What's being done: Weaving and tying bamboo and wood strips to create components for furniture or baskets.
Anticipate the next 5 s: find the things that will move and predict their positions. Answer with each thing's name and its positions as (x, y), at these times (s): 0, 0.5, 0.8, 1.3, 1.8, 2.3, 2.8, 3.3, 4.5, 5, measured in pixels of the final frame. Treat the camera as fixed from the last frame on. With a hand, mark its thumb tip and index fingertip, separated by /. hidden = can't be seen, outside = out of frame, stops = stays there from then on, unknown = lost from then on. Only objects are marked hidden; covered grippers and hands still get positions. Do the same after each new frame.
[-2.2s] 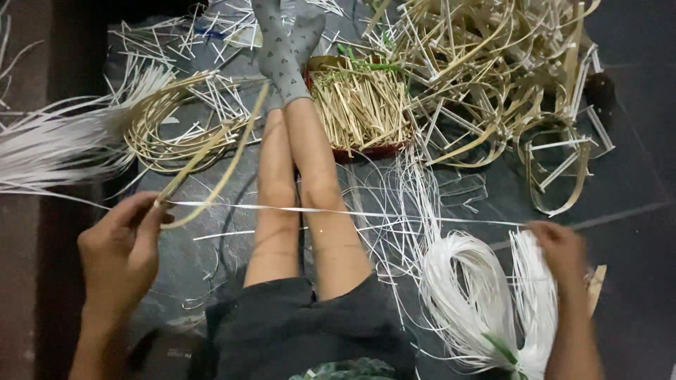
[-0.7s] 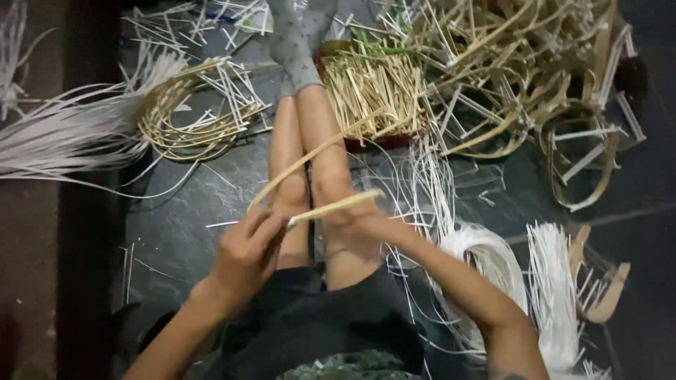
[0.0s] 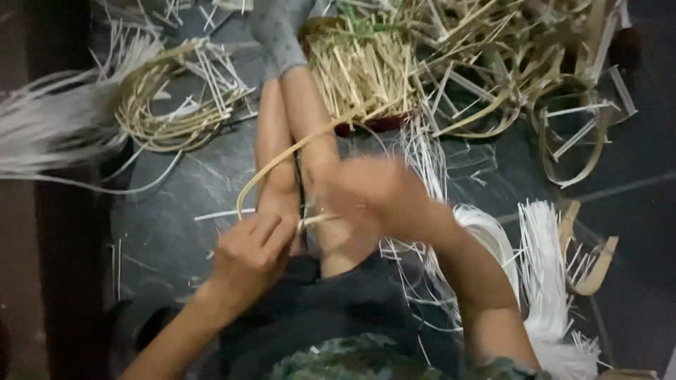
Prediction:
bent bamboo strip with short crosspiece: (264, 171) (267, 173) (270, 177) (265, 172) (269, 177) (257, 188) (259, 193) (259, 191) (256, 195) (262, 201)
white binding strip: (302, 224) (313, 197) (306, 250) (309, 219) (262, 243) (275, 230) (264, 249) (274, 262) (287, 210) (288, 230)
left hand: (287, 237)/(290, 223) (293, 240)/(294, 225) (286, 232)/(290, 216) (289, 236)/(295, 218) (227, 218)/(242, 180) (259, 244)/(263, 226) (245, 242)/(252, 210) (251, 243)/(258, 218) (272, 244)/(273, 229) (276, 251)/(279, 233)
right hand: (324, 202)/(319, 194) (328, 176)/(326, 164) (333, 268)/(319, 267) (336, 213)/(332, 210) (294, 291)/(288, 290) (321, 213)/(323, 212) (291, 272)/(273, 256) (296, 278)/(296, 280) (303, 206)/(302, 212) (304, 221)/(302, 226)

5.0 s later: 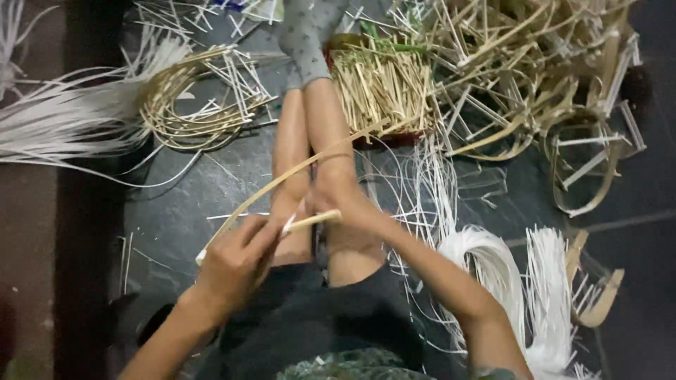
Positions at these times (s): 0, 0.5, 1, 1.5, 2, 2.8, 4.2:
bent bamboo strip with short crosspiece: (264, 190) (263, 191) (260, 197) (258, 192) (254, 182) (256, 184) (240, 198)
white binding strip: (289, 222) (284, 221) (296, 257) (296, 254) (307, 223) (295, 219) (288, 253)
left hand: (276, 242)/(280, 224) (275, 240)/(280, 217) (272, 237)/(281, 217) (275, 242)/(283, 221) (283, 250)/(288, 230) (277, 223)/(277, 212) (270, 237)/(274, 219)
right hand: (307, 213)/(304, 218) (313, 245)/(311, 252) (318, 269)/(320, 279) (314, 262)/(310, 267) (326, 225)/(318, 228) (311, 246)/(301, 228) (308, 269)/(306, 277)

